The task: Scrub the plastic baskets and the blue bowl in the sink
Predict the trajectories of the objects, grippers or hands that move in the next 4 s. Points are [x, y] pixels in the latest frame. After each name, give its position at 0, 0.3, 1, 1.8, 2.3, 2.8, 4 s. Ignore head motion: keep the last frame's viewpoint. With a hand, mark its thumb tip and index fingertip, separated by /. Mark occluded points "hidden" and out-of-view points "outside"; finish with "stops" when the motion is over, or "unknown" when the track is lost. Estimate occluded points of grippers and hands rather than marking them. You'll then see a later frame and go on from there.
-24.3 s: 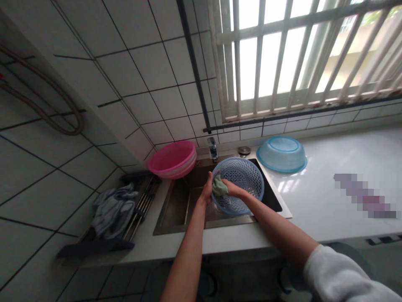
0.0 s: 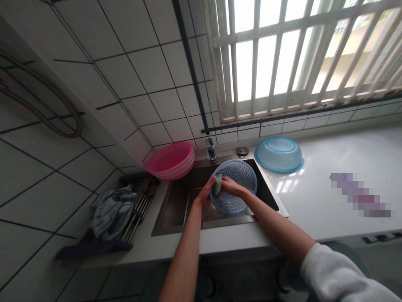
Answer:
green cleaning cloth: [217, 185] [220, 177] [216, 179] [214, 194] [214, 188] [222, 173] [221, 179]
right hand: [217, 184]/[216, 184] [220, 178]/[219, 179] [217, 180]/[217, 182] [212, 191]/[215, 194] [214, 190]/[214, 192] [221, 174]/[220, 175] [221, 181]/[219, 181]

